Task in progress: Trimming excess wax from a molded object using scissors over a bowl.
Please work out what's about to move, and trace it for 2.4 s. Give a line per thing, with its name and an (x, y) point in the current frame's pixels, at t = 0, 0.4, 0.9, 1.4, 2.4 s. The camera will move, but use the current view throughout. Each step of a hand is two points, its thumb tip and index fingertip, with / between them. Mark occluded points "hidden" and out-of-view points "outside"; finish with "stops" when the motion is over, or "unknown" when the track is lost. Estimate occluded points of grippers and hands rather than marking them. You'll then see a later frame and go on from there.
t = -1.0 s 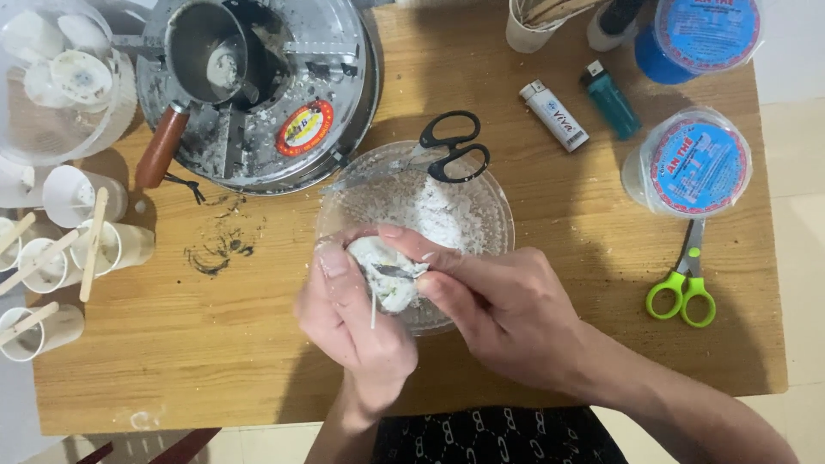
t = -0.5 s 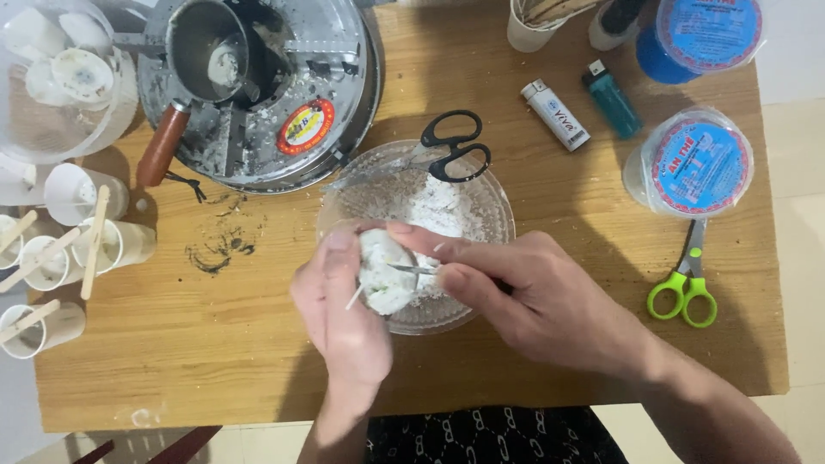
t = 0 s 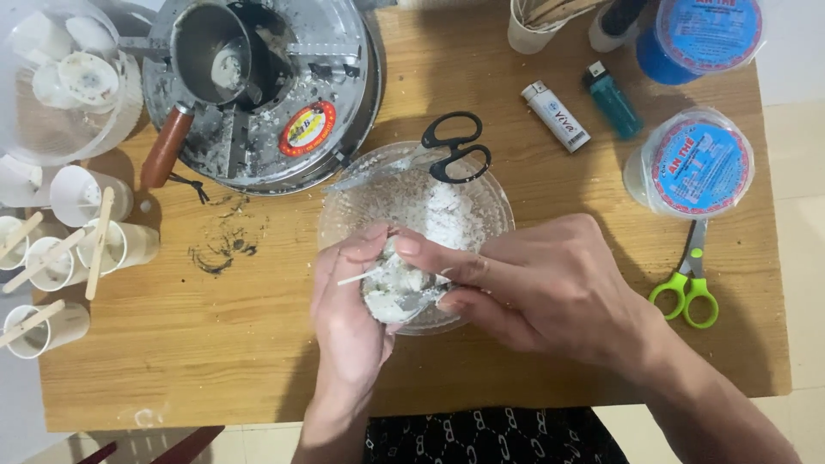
small metal blade: (425, 295) (421, 288) (421, 298) (408, 286) (429, 285)
left hand: (376, 238)/(401, 266) (378, 250)/(404, 272) (373, 244)/(384, 282) (355, 246)/(383, 292) (380, 245)/(417, 263)
right hand: (448, 294)/(412, 244) (442, 292)/(404, 242) (446, 302)/(406, 236) (436, 295)/(426, 275) (447, 292)/(411, 247)

